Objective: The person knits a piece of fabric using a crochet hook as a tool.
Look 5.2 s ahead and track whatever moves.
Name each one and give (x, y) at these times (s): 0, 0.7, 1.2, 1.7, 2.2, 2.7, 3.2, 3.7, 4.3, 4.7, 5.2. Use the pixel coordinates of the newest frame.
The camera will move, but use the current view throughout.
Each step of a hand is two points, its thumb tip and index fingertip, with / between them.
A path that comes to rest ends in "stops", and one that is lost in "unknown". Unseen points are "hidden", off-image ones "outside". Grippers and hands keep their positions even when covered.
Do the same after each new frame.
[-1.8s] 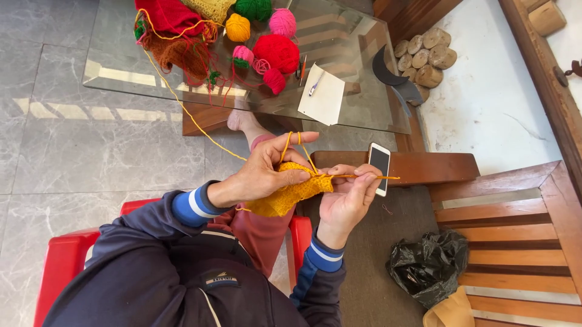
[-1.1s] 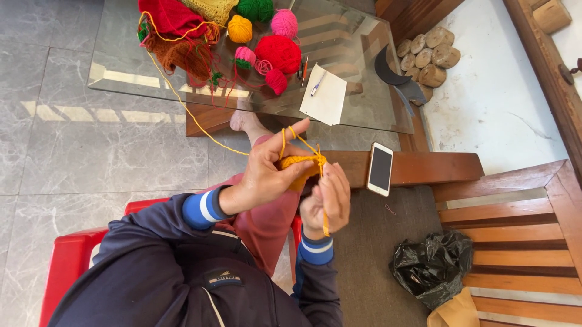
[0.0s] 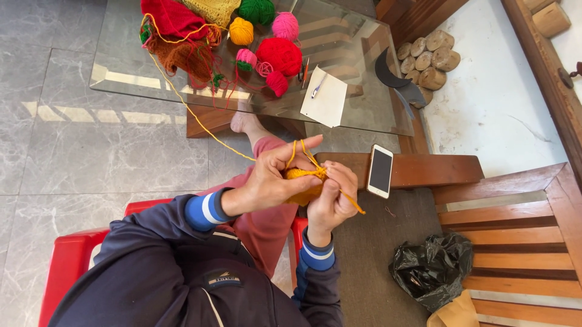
yellow crocheted fabric: (305, 182) (288, 191) (286, 201) (306, 190) (304, 195) (297, 202) (289, 199) (281, 200) (275, 202) (287, 202) (281, 204)
orange crochet hook: (341, 192) (351, 197) (360, 190) (349, 181) (353, 186) (334, 188) (361, 198) (361, 204) (352, 211) (357, 211) (362, 213)
left hand: (319, 183)/(320, 138) (312, 177)/(316, 129) (311, 179)/(323, 143) (310, 186)/(302, 103) (284, 143)/(308, 140) (328, 181)/(302, 109) (318, 184)/(305, 107) (311, 185)/(312, 112) (305, 181)/(318, 121) (314, 186)/(315, 117) (310, 187)/(325, 129)
right hand: (334, 182)/(330, 175) (354, 201)/(345, 189) (368, 192)/(354, 186) (360, 180)/(348, 181) (369, 186)/(356, 186) (326, 184)/(330, 177) (368, 205)/(356, 192) (368, 210)/(358, 198) (358, 220)/(349, 207) (361, 217)/(352, 204) (369, 221)/(361, 208)

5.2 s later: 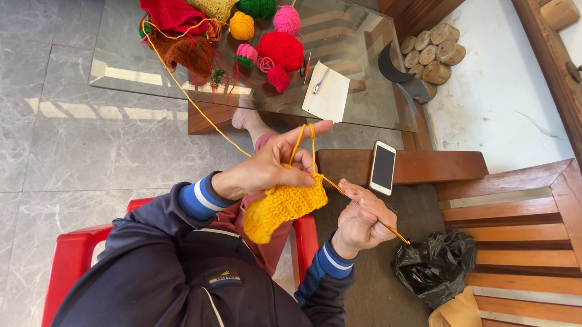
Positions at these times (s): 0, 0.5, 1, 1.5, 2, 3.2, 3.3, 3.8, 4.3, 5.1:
yellow crocheted fabric: (284, 202) (267, 204) (304, 192) (300, 204) (291, 192) (299, 195) (293, 195) (287, 190) (290, 189) (280, 171)
orange crochet hook: (366, 210) (356, 213) (344, 179) (359, 189) (369, 181) (341, 199) (328, 181) (354, 205) (352, 203) (323, 184)
left hand: (313, 184)/(328, 125) (300, 192)/(336, 154) (327, 183)/(322, 117) (322, 182)/(328, 133) (314, 177)/(324, 129) (321, 171)/(321, 133) (320, 172)/(317, 127) (313, 173)/(320, 127) (314, 169)/(318, 125) (311, 146)/(313, 106)
right hand: (373, 218)/(364, 205) (361, 221)/(352, 210) (348, 178)/(336, 173) (367, 193)/(358, 185) (385, 186)/(370, 178) (338, 196)/(341, 186) (320, 181)/(326, 174) (357, 213)/(350, 200) (360, 209)/(352, 197) (325, 187)/(325, 177)

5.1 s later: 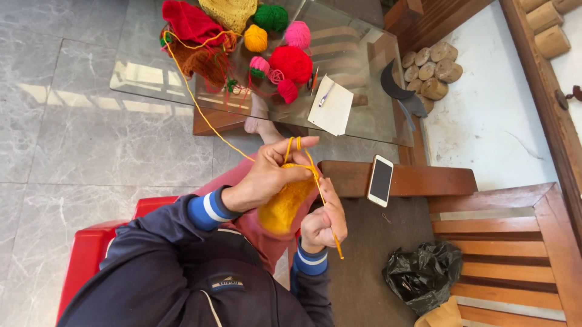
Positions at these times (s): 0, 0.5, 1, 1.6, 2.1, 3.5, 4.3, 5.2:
yellow crocheted fabric: (286, 202) (282, 177) (281, 173) (288, 155) (277, 152) (265, 129) (288, 129) (267, 130)
orange crochet hook: (327, 214) (334, 194) (323, 184) (330, 156) (322, 146) (332, 139) (309, 125) (333, 157)
left hand: (317, 178)/(320, 138) (309, 157)/(319, 126) (301, 139)/(309, 115) (300, 134)/(307, 101) (306, 122)/(287, 81) (287, 119)/(298, 71) (302, 123)/(291, 81) (290, 115)/(303, 79)
right hand: (330, 219)/(330, 207) (339, 201)/(333, 190) (326, 190)/(322, 184) (334, 157)/(322, 154) (321, 143)/(316, 141) (344, 137)/(332, 139) (302, 125)/(307, 123) (342, 160)/(332, 157)

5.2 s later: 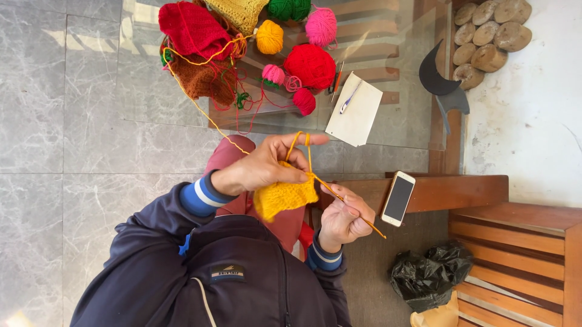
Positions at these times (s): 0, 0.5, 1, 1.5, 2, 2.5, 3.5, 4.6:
yellow crocheted fabric: (284, 194) (281, 199) (310, 184) (302, 197) (317, 190) (303, 193) (303, 176) (307, 193)
orange crochet hook: (349, 206) (344, 211) (351, 192) (343, 181) (348, 192) (355, 185) (341, 206) (338, 187)
left hand: (308, 180)/(327, 138) (307, 188)/(328, 146) (320, 187)/(331, 141) (301, 176)/(298, 106) (317, 192)/(310, 122) (315, 188)/(323, 138) (314, 171)/(320, 148) (323, 194)/(321, 133)
right hand: (358, 214)/(349, 203) (348, 217)/(344, 205) (358, 196)/(346, 190) (359, 180)/(351, 182) (363, 190)/(352, 188) (374, 189)/(361, 183) (339, 209)/(339, 199) (338, 191)/(338, 186)

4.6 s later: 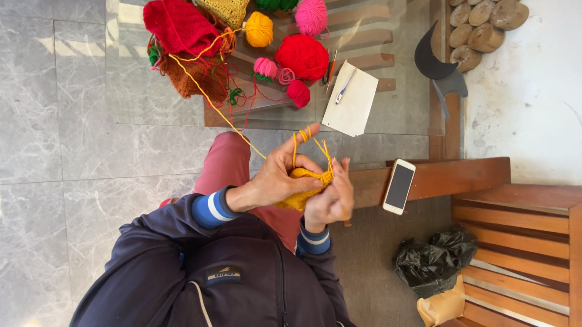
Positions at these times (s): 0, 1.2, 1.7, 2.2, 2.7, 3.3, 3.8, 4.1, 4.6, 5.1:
yellow crocheted fabric: (305, 188) (298, 176) (294, 188) (299, 187) (310, 185) (306, 179) (304, 175) (295, 185) (301, 185) (315, 180)
orange crochet hook: (336, 180) (358, 183) (364, 191) (342, 210) (358, 205) (355, 183) (328, 187) (341, 197) (357, 184) (349, 181)
left hand: (321, 187)/(316, 125) (310, 163)/(314, 131) (307, 184)/(318, 143) (313, 176)/(317, 141) (322, 174)/(321, 140) (314, 161)/(316, 135) (319, 167)/(316, 132) (316, 166)/(317, 137) (319, 172)/(320, 152) (311, 171)/(316, 113)
right hand: (336, 184)/(335, 179) (361, 183)/(349, 177) (373, 194)/(358, 187) (345, 212)/(342, 202) (367, 201)/(355, 196) (366, 183)/(354, 178) (330, 195)/(332, 186) (345, 204)/(340, 191) (370, 190)/(360, 183) (363, 187)/(353, 181)

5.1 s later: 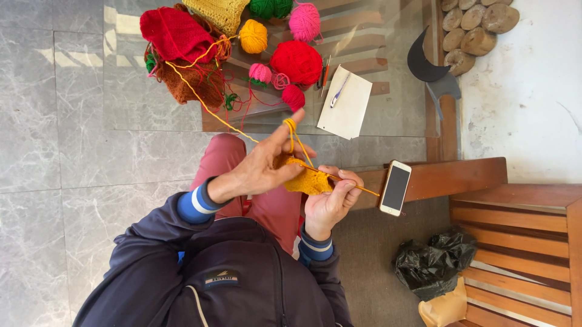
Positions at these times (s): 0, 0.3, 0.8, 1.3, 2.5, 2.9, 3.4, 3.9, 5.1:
yellow crocheted fabric: (306, 179) (310, 183) (290, 201) (299, 194) (302, 188) (309, 189) (297, 199) (291, 190) (302, 188)
orange crochet hook: (340, 180) (347, 180) (330, 191) (346, 187) (350, 181) (345, 186) (344, 192) (349, 195) (345, 199)
left hand: (301, 170)/(304, 113) (292, 150)/(283, 157) (321, 179)/(324, 140) (317, 187)/(319, 137) (301, 162)/(279, 163) (324, 191)/(321, 122) (323, 191)/(312, 120) (314, 184)/(303, 113) (314, 174)/(313, 129)
right hand: (354, 185)/(344, 180) (358, 184)/(349, 182) (321, 182)/(325, 179) (358, 194)/(342, 185) (362, 183)/(350, 186) (360, 193)/(346, 187) (345, 196)/(335, 184) (357, 200)/(344, 191) (354, 206)/(343, 194)

